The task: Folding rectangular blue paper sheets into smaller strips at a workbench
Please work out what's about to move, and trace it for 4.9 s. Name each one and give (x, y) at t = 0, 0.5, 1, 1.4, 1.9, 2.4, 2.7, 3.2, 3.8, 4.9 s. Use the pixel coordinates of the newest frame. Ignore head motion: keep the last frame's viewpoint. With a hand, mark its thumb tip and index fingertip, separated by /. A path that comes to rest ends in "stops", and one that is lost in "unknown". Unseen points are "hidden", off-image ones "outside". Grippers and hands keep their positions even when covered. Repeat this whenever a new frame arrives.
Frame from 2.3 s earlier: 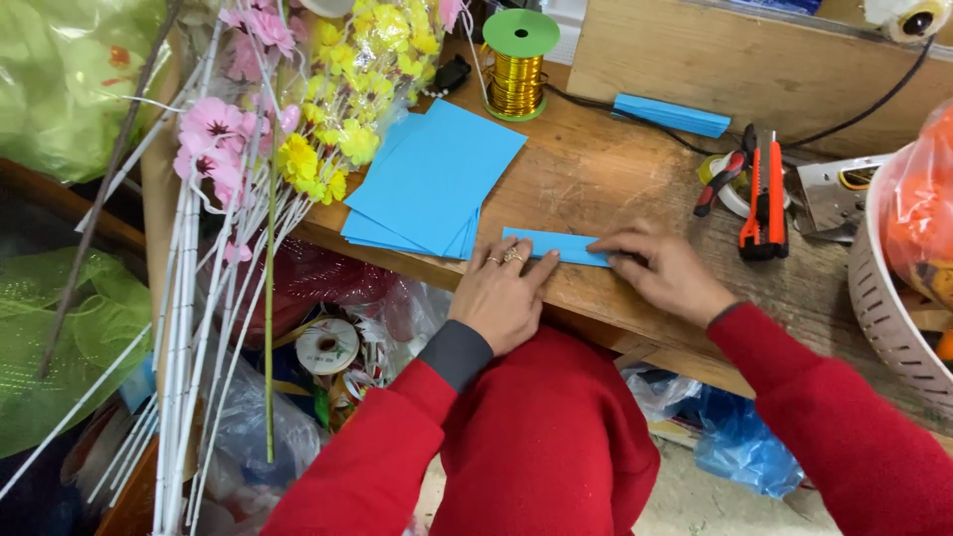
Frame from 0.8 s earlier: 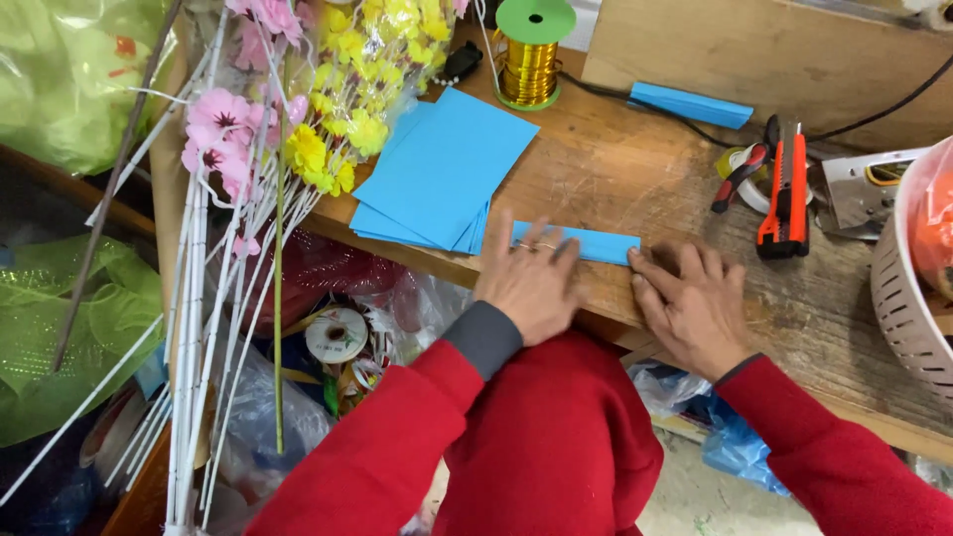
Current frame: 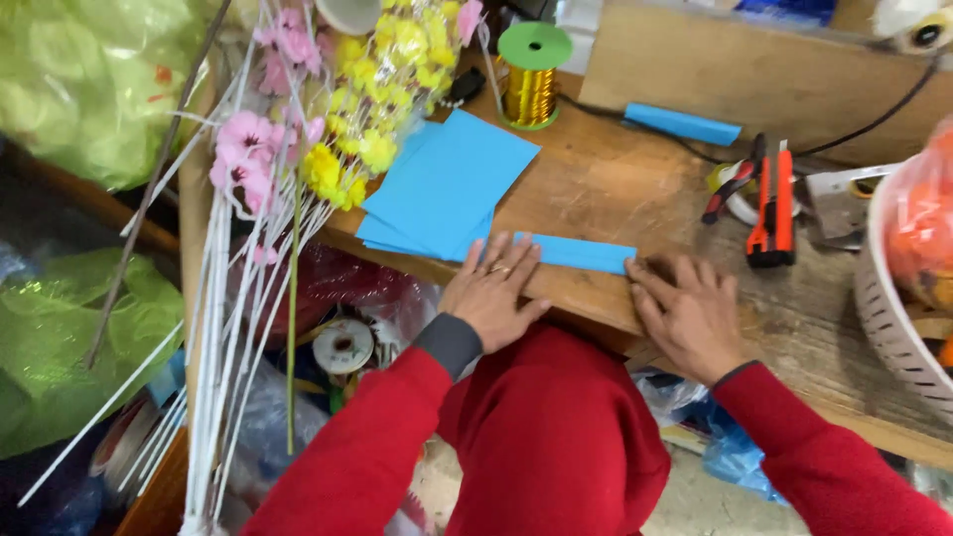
folded blue paper strip: (575, 253) (566, 249) (567, 228) (586, 263) stops
left hand: (552, 303)/(534, 250) (536, 288)/(507, 256) (548, 245)/(551, 210) (551, 268)/(569, 252) (549, 264)/(562, 261) (561, 265)/(555, 260) (559, 266)/(555, 260) (557, 280)/(565, 263) (553, 297)/(564, 262) (549, 313)/(538, 254)
right hand: (636, 291)/(629, 271) (592, 275)/(592, 252) (616, 272)/(640, 219) (614, 279)/(610, 263) (606, 274)/(601, 261) (607, 266)/(605, 256) (606, 270)/(605, 259) (601, 291)/(578, 269) (621, 292)/(612, 276) (626, 290)/(630, 255)

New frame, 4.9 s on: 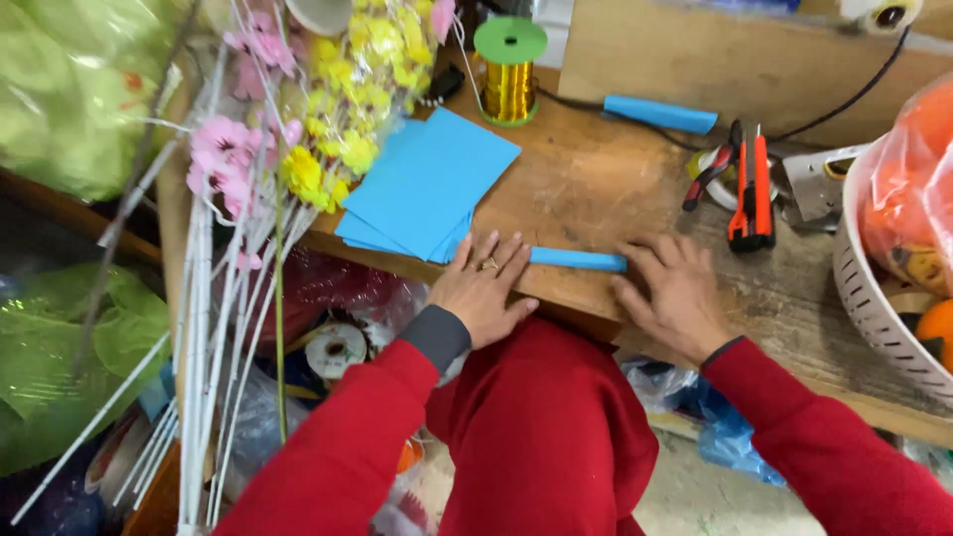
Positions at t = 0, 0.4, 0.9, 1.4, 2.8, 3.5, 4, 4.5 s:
folded blue paper strip: (567, 258) (543, 238) (563, 248) (570, 263) (553, 260) (585, 261) (555, 258) (564, 259)
left hand: (538, 308)/(526, 250) (571, 263)/(547, 252) (533, 248)/(539, 228) (546, 269)/(545, 269) (543, 255)/(544, 230) (600, 247)/(568, 199) (518, 230)/(514, 194) (512, 228)/(474, 197)
right hand: (613, 281)/(616, 247) (571, 274)/(575, 246) (587, 263)/(577, 249) (589, 273)/(584, 258) (560, 276)/(555, 258) (623, 284)/(614, 273) (629, 288)/(618, 272) (618, 294)/(612, 267)

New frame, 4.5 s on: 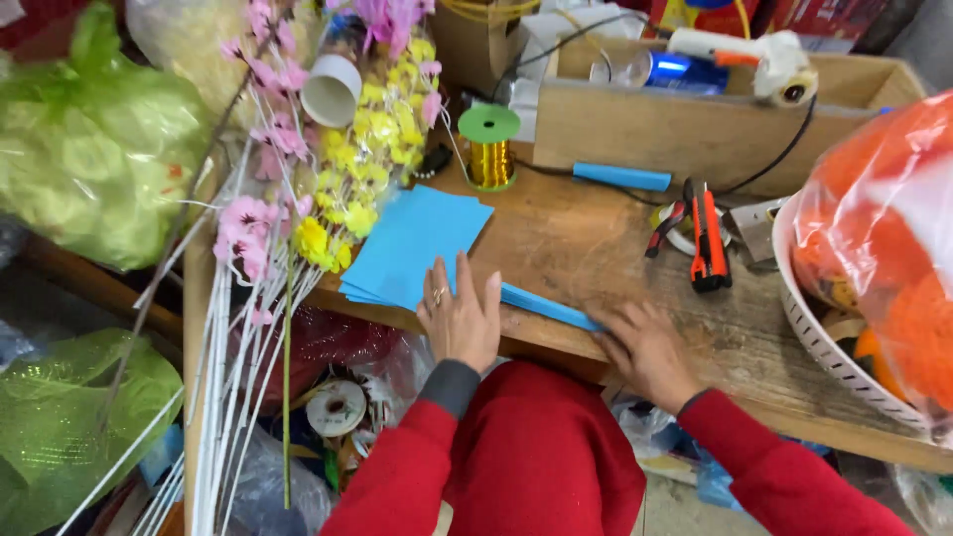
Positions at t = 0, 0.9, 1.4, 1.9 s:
folded blue paper strip: (543, 307) (534, 394) (571, 390) (595, 273)
left hand: (495, 281)/(461, 255) (521, 342)/(517, 358) (559, 373)/(545, 374) (549, 369)/(508, 323)
right hand: (596, 336)/(588, 312) (551, 426)/(546, 435) (589, 413)/(578, 419) (622, 310)/(618, 310)

